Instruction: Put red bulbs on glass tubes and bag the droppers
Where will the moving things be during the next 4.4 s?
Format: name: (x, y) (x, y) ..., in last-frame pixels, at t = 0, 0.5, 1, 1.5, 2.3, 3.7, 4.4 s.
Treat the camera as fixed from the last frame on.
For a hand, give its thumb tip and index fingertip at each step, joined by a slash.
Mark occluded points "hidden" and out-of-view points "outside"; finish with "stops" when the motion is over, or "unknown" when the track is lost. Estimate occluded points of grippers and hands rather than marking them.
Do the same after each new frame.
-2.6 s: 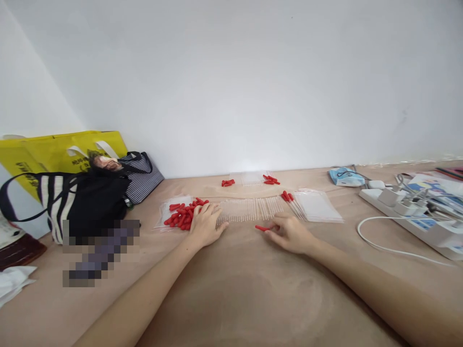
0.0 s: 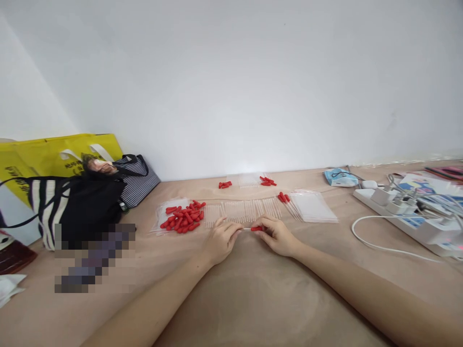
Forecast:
red rubber bulb: (257, 228) (257, 231) (258, 237) (257, 235) (262, 235) (288, 190) (281, 197)
clear glass tube: (242, 229) (246, 231) (248, 235) (248, 235) (248, 236) (297, 196) hidden
left hand: (239, 231)/(244, 231) (237, 234)/(250, 233) (239, 238)/(251, 238) (242, 237)/(252, 237) (245, 237)/(244, 241) (245, 235)/(247, 234) (242, 235)/(243, 234)
right hand: (259, 232)/(253, 232) (256, 235)/(249, 234) (256, 241)/(253, 239) (254, 240)/(251, 239) (255, 240)/(256, 240) (284, 195)/(283, 195) (279, 205)/(282, 211)

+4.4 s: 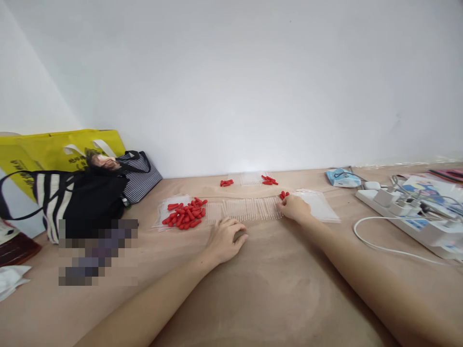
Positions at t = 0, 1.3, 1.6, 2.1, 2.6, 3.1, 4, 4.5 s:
red rubber bulb: hidden (243, 229) (245, 229) (245, 226) (248, 232) (250, 237) (249, 235) (258, 206)
clear glass tube: hidden (263, 221) (261, 224) (258, 227) (259, 233) (260, 237) (259, 235) (269, 215)
left hand: (244, 233)/(244, 231) (239, 231)/(243, 227) (247, 232)/(249, 232) (248, 228)/(248, 230) (249, 233)/(250, 238) (252, 239)/(252, 242) (250, 235)/(251, 240) (243, 229)/(242, 217)
right hand: (280, 204)/(284, 210) (273, 225)/(265, 224) (269, 229)/(261, 227) (266, 231)/(258, 232) (265, 235)/(262, 238) (266, 237)/(264, 241) (262, 235)/(258, 237) (276, 221)/(268, 215)

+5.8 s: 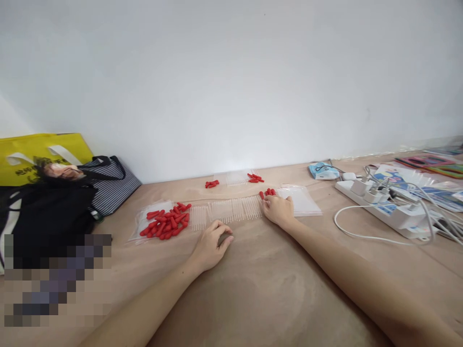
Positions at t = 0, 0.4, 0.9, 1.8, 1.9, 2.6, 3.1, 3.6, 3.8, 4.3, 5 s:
red rubber bulb: hidden hidden (187, 204) (224, 243) (223, 246) (228, 232) (228, 235) (231, 241) (231, 241) (231, 243) (227, 234)
clear glass tube: hidden hidden hidden (247, 232) (249, 232) (242, 230) (239, 235) (240, 240) (240, 240) (239, 242) (242, 233)
left hand: (230, 237)/(233, 237) (228, 234)/(229, 234) (192, 206)/(191, 206) (220, 245)/(225, 242) (222, 249)/(227, 240) (230, 235)/(237, 230) (229, 237)/(235, 238) (231, 241)/(234, 247) (232, 242)/(234, 247) (235, 245)/(237, 248) (230, 241)/(232, 229)
right hand: (266, 203)/(265, 204) (266, 205)/(269, 208) (266, 205)/(270, 208) (258, 233)/(259, 232) (256, 236)/(256, 231) (249, 230)/(249, 233) (246, 237)/(244, 240) (247, 241)/(246, 244) (246, 240)/(244, 243) (243, 240)/(240, 244) (251, 235)/(247, 234)

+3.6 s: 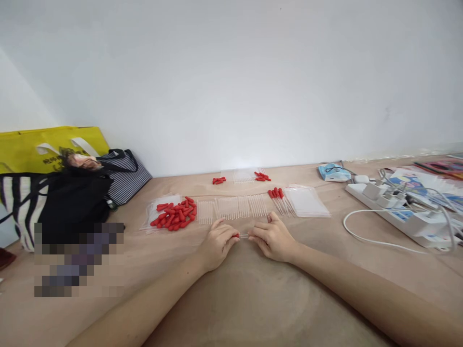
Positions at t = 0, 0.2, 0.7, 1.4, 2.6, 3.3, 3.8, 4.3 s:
red rubber bulb: (237, 235) (236, 235) (237, 237) (233, 229) (269, 193) stops
clear glass tube: (246, 235) (245, 235) (245, 238) (248, 229) hidden (276, 204) stops
red rubber bulb: hidden hidden hidden hidden hidden hidden (211, 216) (229, 242)
clear glass tube: hidden hidden hidden hidden hidden (262, 209) (258, 218) (253, 227)
left hand: (237, 236)/(239, 241) (238, 237)/(240, 241) (240, 239)/(242, 243) (235, 236)/(238, 224) (230, 229)/(230, 229) (189, 196)/(183, 198) (214, 206)/(211, 212) (234, 244)/(237, 235)
right hand: (252, 236)/(251, 240) (251, 236)/(249, 239) (248, 236)/(245, 239) (256, 231)/(252, 231) (263, 203)/(268, 204) (264, 212)/(267, 217) (264, 224)/(265, 226) (257, 231)/(260, 229)

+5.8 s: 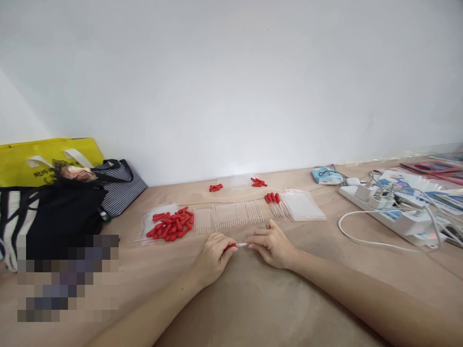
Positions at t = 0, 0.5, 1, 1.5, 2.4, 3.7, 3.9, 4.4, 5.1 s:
red rubber bulb: (231, 246) (232, 249) (230, 246) (237, 224) (263, 200) stops
clear glass tube: (244, 245) (244, 248) (242, 244) (252, 228) (273, 211) hidden hidden (270, 211) (270, 211)
left hand: (236, 247)/(236, 252) (239, 249)/(238, 255) (236, 248)/(236, 251) (232, 250)/(230, 229) (231, 249)/(232, 245) stops
right hand: (251, 245)/(245, 248) (250, 246)/(246, 251) (246, 244)/(243, 247) (259, 229)/(258, 231) (279, 208)/(277, 204) (263, 207)/(264, 214) (263, 207)/(265, 211) (263, 219)/(265, 223) (267, 227)/(262, 230)

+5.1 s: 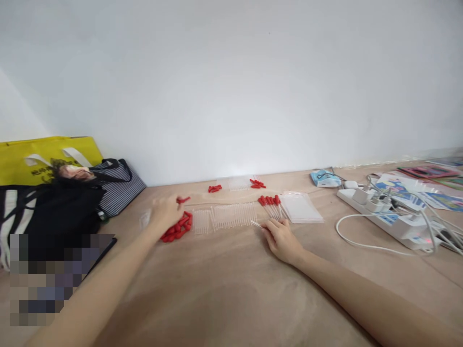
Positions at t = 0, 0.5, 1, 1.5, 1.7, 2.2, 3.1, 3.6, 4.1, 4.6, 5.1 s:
red rubber bulb: (182, 200) (223, 247) (228, 235) (226, 237) (226, 240) (231, 250) (228, 250) (270, 194) (267, 200) stops
clear glass tube: (258, 226) (253, 231) (243, 230) (239, 238) (238, 242) (242, 248) (240, 247) (276, 204) hidden hidden hidden
red rubber bulb: hidden hidden hidden hidden hidden hidden hidden hidden hidden (171, 212) (193, 209)
left hand: (185, 208)/(185, 206) (223, 248)/(228, 242) (227, 238)/(231, 237) (229, 238)/(232, 241) (230, 241)/(232, 245) (236, 251)/(236, 256) (232, 252)/(235, 253) (227, 246)/(230, 240) (228, 247)/(232, 246) (181, 213)/(176, 214) (195, 212)/(192, 213)
right hand: (265, 229)/(260, 231) (262, 235)/(252, 232) (251, 234)/(245, 235) (246, 243)/(240, 243) (246, 245)/(241, 246) (247, 246)/(244, 251) (245, 250)/(242, 249) (275, 206)/(274, 203) (268, 209)/(268, 211) (256, 210)/(259, 214) (257, 208)/(259, 211)

